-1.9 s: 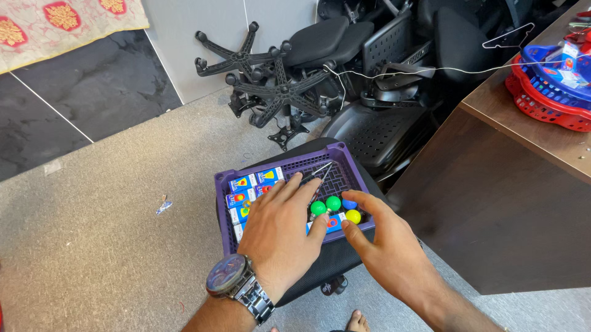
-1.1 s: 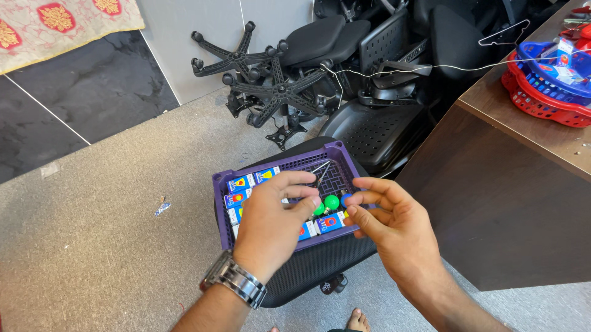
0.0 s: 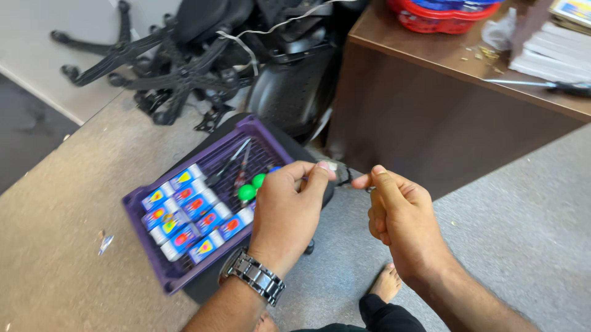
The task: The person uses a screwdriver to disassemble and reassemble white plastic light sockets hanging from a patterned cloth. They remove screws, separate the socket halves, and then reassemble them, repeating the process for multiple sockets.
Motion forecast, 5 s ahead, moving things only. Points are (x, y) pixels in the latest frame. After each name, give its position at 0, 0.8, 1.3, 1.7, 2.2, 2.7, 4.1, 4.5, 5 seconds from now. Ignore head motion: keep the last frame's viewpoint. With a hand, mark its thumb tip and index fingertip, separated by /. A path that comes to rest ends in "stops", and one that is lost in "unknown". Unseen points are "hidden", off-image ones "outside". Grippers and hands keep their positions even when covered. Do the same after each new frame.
long black-handled screwdriver: (549, 86) (549, 86) (549, 86) outside outside (542, 194) outside outside outside
left hand: (328, 166)/(328, 184) (510, 147)/(498, 162) (501, 156)/(488, 145) (477, 173)/(470, 168) (474, 174)/(468, 171) (418, 184)/(405, 180) outside outside outside
right hand: (379, 166)/(356, 188) (556, 170)/(522, 181) (542, 178)/(540, 167) (551, 188)/(541, 161) (536, 191)/(534, 189) (485, 227)/(479, 209) outside outside outside

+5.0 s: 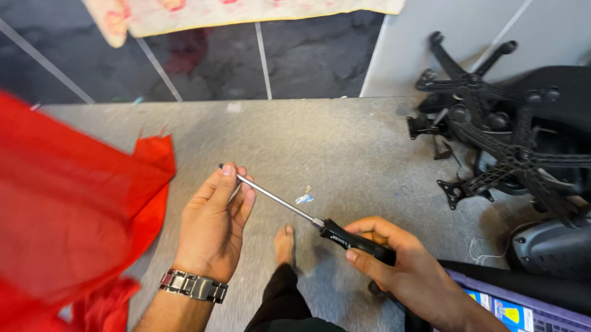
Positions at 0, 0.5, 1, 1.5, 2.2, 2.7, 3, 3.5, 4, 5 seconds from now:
long black-handled screwdriver: (319, 224) (338, 83) outside outside outside outside outside outside outside outside
left hand: (226, 172)/(236, 172) (298, 21)/(304, 28) outside outside outside outside outside outside outside outside
right hand: (346, 255)/(345, 242) (338, 108)/(335, 105) (346, 17)/(338, 32) outside outside outside outside outside outside outside

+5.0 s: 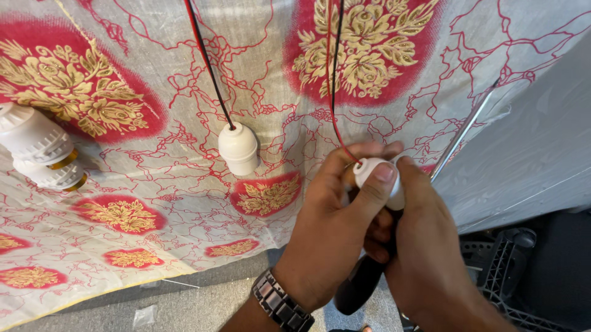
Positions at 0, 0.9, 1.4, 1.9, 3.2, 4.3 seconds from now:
long black-handled screwdriver: (436, 172) (433, 184) (426, 195) (434, 199) (418, 228) (441, 192)
white light socket with wired cap: (372, 173) (368, 165) (367, 153) (371, 154) (349, 146) (355, 160)
white socket lower half: (394, 193) (390, 182) (390, 173) (385, 179) (393, 186) (353, 223)
left hand: (381, 171)/(384, 156) (379, 154)/(391, 150) (372, 141)/(392, 164) (372, 144)/(390, 149) (321, 134)/(342, 135) (326, 145)/(365, 156)
right hand: (405, 161)/(380, 188) (412, 170)/(395, 175) (383, 168)/(368, 156) (401, 173)/(383, 180) (418, 190)/(389, 166) (385, 182)/(391, 159)

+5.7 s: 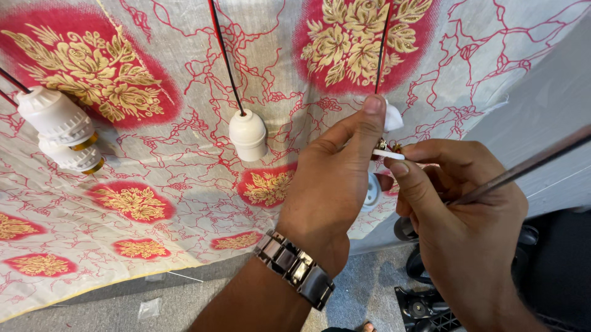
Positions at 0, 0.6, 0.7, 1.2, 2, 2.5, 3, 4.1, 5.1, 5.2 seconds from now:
long black-handled screwdriver: (480, 191) (481, 203) (475, 199) (405, 159) (371, 212) (372, 216) (376, 214) (389, 146) (426, 188) (426, 192)
white light socket with wired cap: (389, 119) (380, 135) (384, 134) (320, 122) (309, 130) (323, 135) (324, 135) (336, 131) (328, 114) (325, 111)
white socket lower half: (369, 192) (373, 239) (373, 236) (309, 212) hidden hidden (261, 190) (300, 240) (291, 216) (289, 213)
left hand: (380, 97)/(403, 125) (392, 154)/(409, 175) (385, 163)/(400, 182) (313, 145)/(331, 140) (293, 151)/(301, 136) (302, 151)/(306, 145) (298, 148)/(299, 143) (325, 159)/(333, 165) (320, 144)/(311, 119) (312, 141)/(313, 116)
right hand: (400, 166)/(411, 151) (398, 175)/(413, 160) (402, 175)/(417, 164) (401, 164)/(381, 186) (385, 228)/(370, 241) (384, 232)/(368, 243) (386, 228)/(367, 238) (398, 162)/(370, 159) (445, 195)/(396, 193) (443, 199)/(397, 201)

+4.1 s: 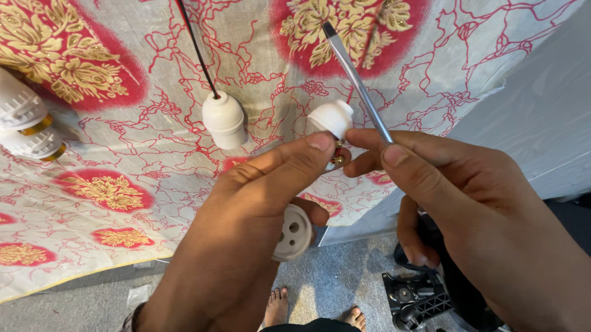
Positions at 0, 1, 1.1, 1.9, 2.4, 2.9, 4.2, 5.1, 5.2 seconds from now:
long black-handled screwdriver: (385, 136) (420, 180) (421, 185) (389, 195) (381, 202) (380, 199) (371, 206) (370, 201) (372, 199)
white light socket with wired cap: (331, 119) (322, 101) (319, 98) (322, 99) (320, 107) (324, 106) (318, 116) stops
white socket lower half: (291, 231) (282, 207) (280, 204) (277, 194) (275, 192) (274, 191) (277, 198) (246, 173) (246, 172)
left hand: (318, 148)/(326, 156) (313, 132)/(305, 106) (304, 129)/(307, 103) (296, 127)/(302, 96) (289, 132)/(293, 106) (292, 127)/(300, 105) (285, 137)/(290, 116) stops
right hand: (394, 154)/(365, 149) (440, 188)/(391, 185) (438, 193)/(390, 193) (402, 199)/(358, 205) (394, 208)/(357, 219) (396, 203)/(351, 218) (380, 216)/(361, 226) (375, 212)/(357, 212) (379, 213)/(363, 208)

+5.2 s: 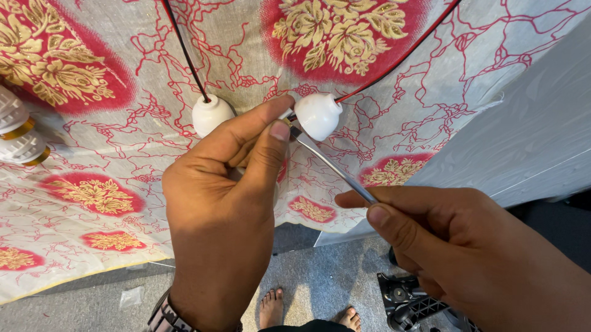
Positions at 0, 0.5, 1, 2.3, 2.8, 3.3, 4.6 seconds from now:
white light socket with wired cap: (317, 115) (317, 111) (322, 114) (320, 125) (325, 129) (327, 129) (329, 125)
white socket lower half: (239, 172) (241, 171) (243, 170) (243, 183) (245, 185) (249, 187) (251, 183)
left hand: (282, 131)/(287, 108) (281, 128)/(282, 100) (287, 130)/(286, 101) (286, 141)/(288, 119) (292, 143)/(293, 118) (296, 148)/(299, 123) (298, 143)/(295, 116)
right hand: (377, 214)/(361, 208) (381, 209)/(369, 211) (382, 209)/(371, 206) (373, 208)/(366, 211) (382, 209)/(386, 216) (380, 208)/(378, 207) (386, 213)/(390, 204)

